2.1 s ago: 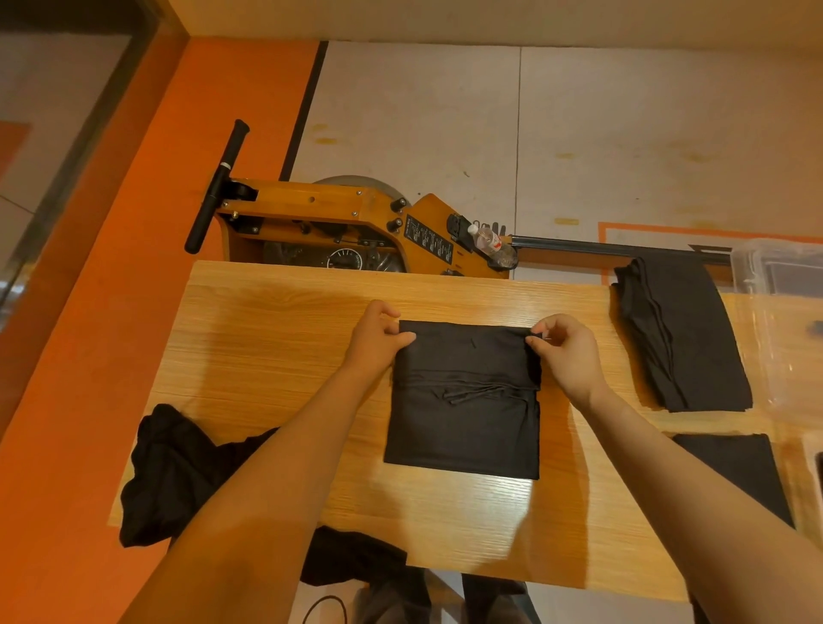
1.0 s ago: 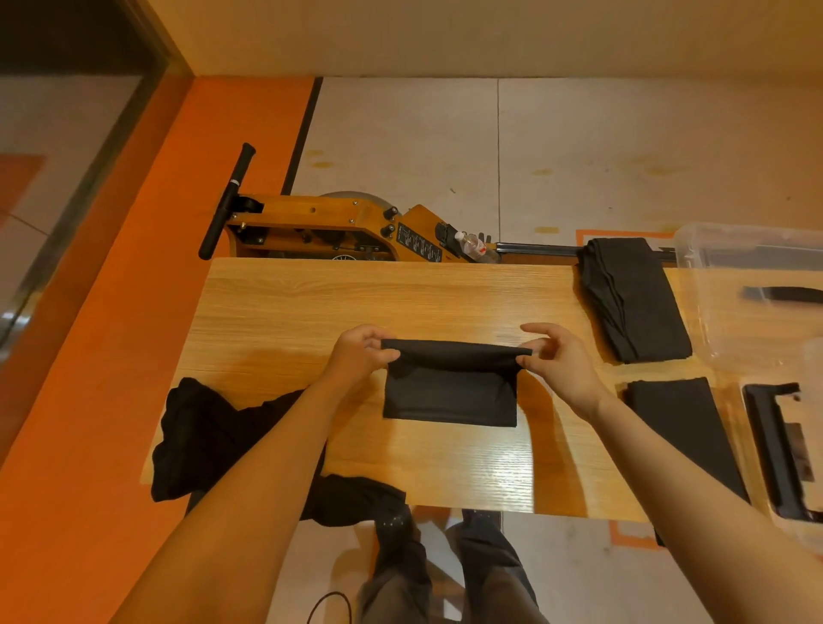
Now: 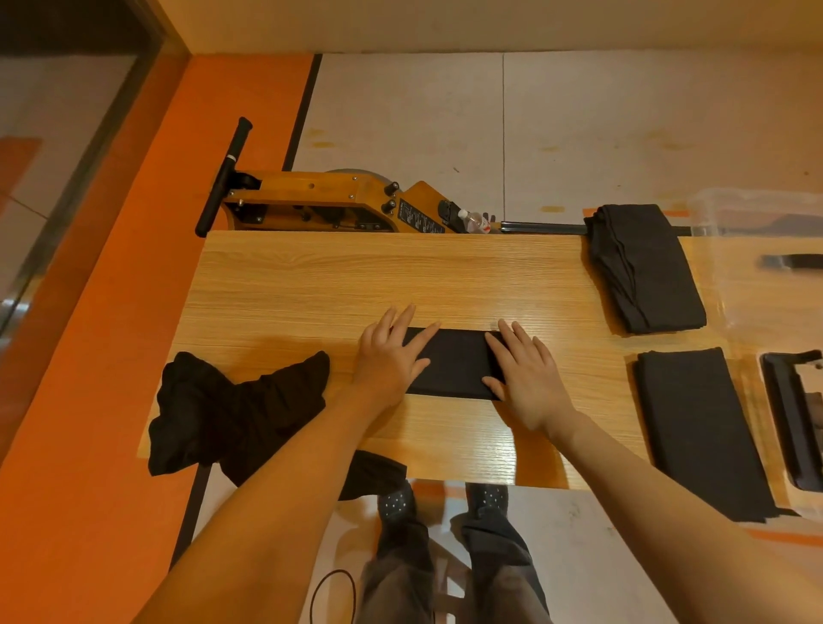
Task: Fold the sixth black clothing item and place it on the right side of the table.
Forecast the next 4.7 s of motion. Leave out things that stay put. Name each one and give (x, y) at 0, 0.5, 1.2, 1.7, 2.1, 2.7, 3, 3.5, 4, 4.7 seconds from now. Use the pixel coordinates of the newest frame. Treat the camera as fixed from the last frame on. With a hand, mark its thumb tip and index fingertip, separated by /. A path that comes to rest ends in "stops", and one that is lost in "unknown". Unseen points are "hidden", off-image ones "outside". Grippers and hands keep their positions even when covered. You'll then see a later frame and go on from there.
folded black drawstring shorts: (454, 363) (462, 370) (456, 374) (454, 377) (460, 368) (523, 356) (585, 356) (619, 312) (620, 295) (612, 296)
left hand: (422, 372)/(427, 334) (426, 376)/(425, 331) (415, 369)/(405, 346) (403, 373)/(410, 364) (418, 362)/(425, 341) (490, 331)/(515, 302) (571, 329)/(602, 297) (627, 259)/(669, 234) (642, 227)/(682, 214) (627, 240)/(657, 217)
right hand: (483, 374)/(491, 333) (504, 374)/(512, 334) (508, 356)/(501, 351) (519, 366)/(497, 368) (509, 366)/(497, 348) (579, 391)/(580, 369) (652, 404)/(668, 378) (678, 346)/(715, 327) (665, 306)/(707, 298) (645, 305)/(712, 292)

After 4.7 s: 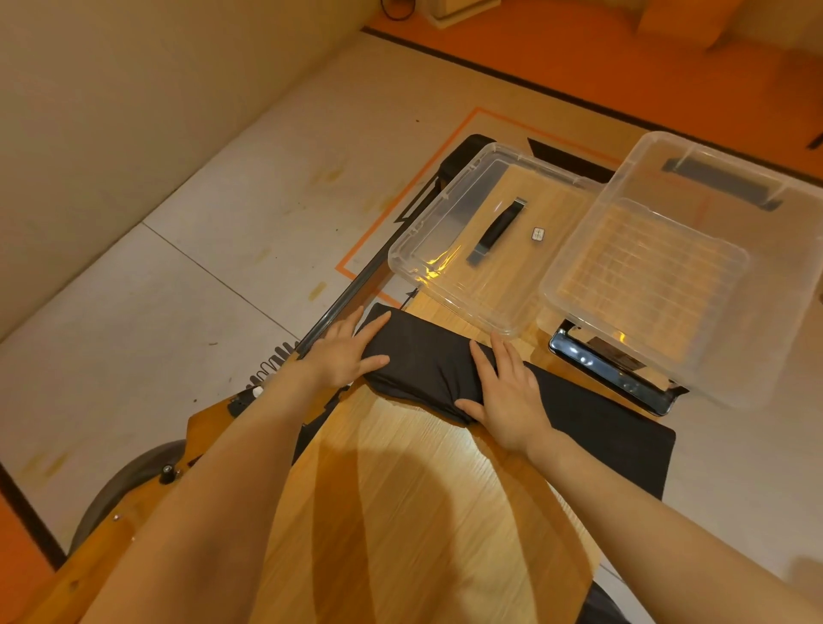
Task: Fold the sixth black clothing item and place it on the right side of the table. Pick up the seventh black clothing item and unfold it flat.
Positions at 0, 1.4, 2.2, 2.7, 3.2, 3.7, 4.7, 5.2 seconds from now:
folded black drawstring shorts: (424, 358) (410, 349) stops
left hand: (389, 355)/(386, 312) (338, 533)/(303, 498) outside outside outside outside outside outside
right hand: (455, 394)/(476, 336) (398, 499)/(365, 442) outside outside outside outside outside outside

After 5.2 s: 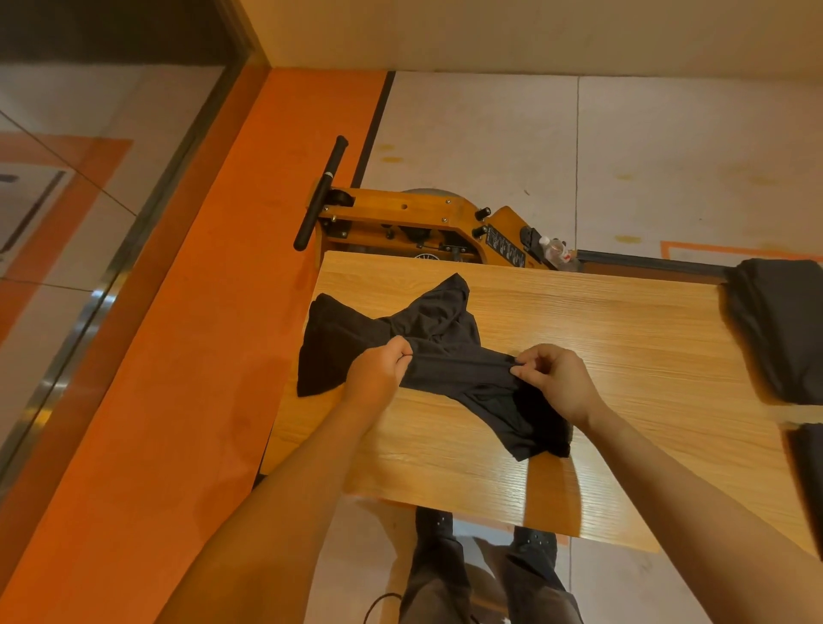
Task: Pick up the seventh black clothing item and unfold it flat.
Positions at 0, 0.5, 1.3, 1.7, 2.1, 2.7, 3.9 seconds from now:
black sleeveless top: (444, 360) (450, 351) (459, 343) (471, 341) (472, 345) (468, 336) (467, 338)
left hand: (408, 354)/(406, 358) (404, 311)/(401, 312) (396, 300)/(383, 309) (388, 307)/(386, 302) (368, 313)/(369, 308) (359, 323)/(364, 313) (404, 323)/(399, 318)
right hand: (512, 370)/(515, 367) (542, 338)/(548, 330) (574, 322)/(572, 327) (603, 325)/(601, 332) (613, 326)/(611, 333) (419, 319)/(419, 297) (420, 327)/(420, 318)

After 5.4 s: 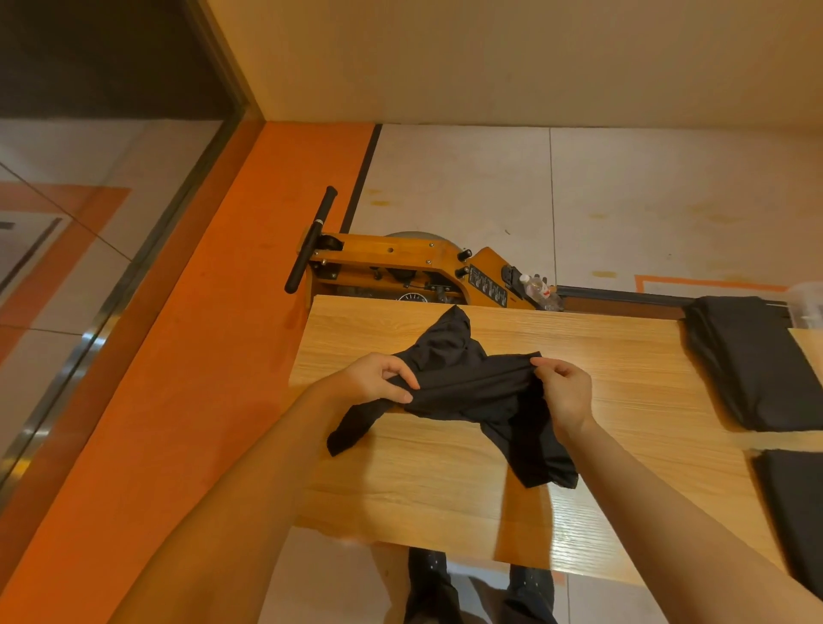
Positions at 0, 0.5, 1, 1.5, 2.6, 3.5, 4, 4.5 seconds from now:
left hand: (410, 399)/(418, 387) (419, 391)/(424, 381) (425, 401)/(427, 377) (422, 423)/(415, 392) (396, 442)/(407, 424) (365, 381)/(362, 366) (358, 383)/(367, 385) (366, 372)/(363, 351)
right hand: (536, 368)/(528, 361) (468, 391)/(464, 376) (436, 402)/(438, 384) (445, 402)/(444, 391) (479, 380)/(474, 371) (502, 371)/(498, 364) (508, 377)/(508, 368) (511, 368)/(506, 360)

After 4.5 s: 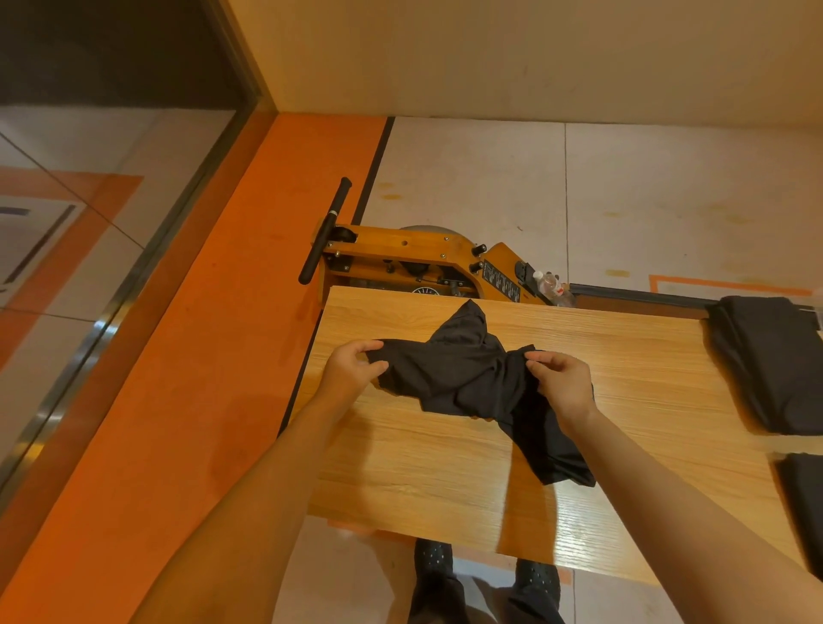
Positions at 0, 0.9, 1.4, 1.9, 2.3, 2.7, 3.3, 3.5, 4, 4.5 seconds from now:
black sleeveless top: (482, 380) (539, 385) (519, 399) (524, 399) (530, 394) (542, 344) (580, 138) (604, 119) (585, 326) (568, 398)
left hand: (385, 363)/(381, 342) (418, 342)/(415, 317) (411, 405)/(416, 391) (414, 382)/(417, 373) (416, 327)/(422, 318) (420, 264)/(411, 227) outside outside (461, 296)/(437, 256) (453, 413)/(433, 380)
right hand: (530, 364)/(525, 355) (675, 372)/(661, 353) (636, 428)/(625, 419) (631, 413)/(625, 433) (627, 386)/(623, 367) (678, 297)/(686, 268) outside outside (732, 354)/(745, 305) (698, 483)/(696, 442)

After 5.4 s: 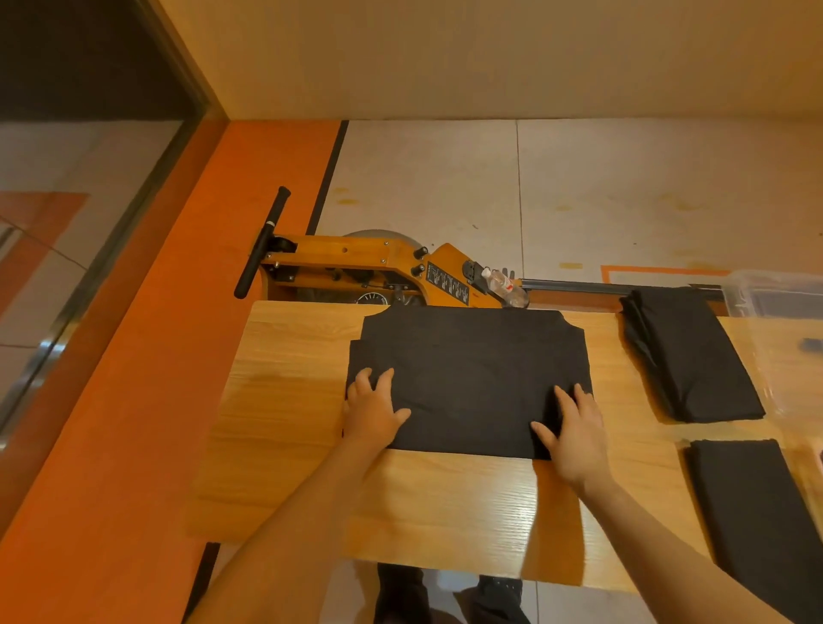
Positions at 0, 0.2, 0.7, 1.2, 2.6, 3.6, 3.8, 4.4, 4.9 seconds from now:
black sleeveless top: (469, 381) (469, 381) (475, 398) (488, 429) (490, 449) (489, 450) (489, 450) (488, 450) (493, 439)
left hand: (407, 403)/(386, 364) (419, 410)/(393, 360) (424, 463)/(394, 393) (432, 516)/(400, 440) (409, 512)/(398, 451) (361, 467)/(356, 450) (357, 462)/(357, 455) (363, 470)/(364, 453) (358, 416)/(362, 406)
right hand: (534, 420)/(560, 386) (514, 429)/(549, 384) (522, 462)/(562, 408) (533, 536)/(577, 481) (552, 507)/(571, 462) (619, 475)/(618, 470) (625, 476)/(624, 473) (608, 478)/(607, 462) (610, 423)/(619, 414)

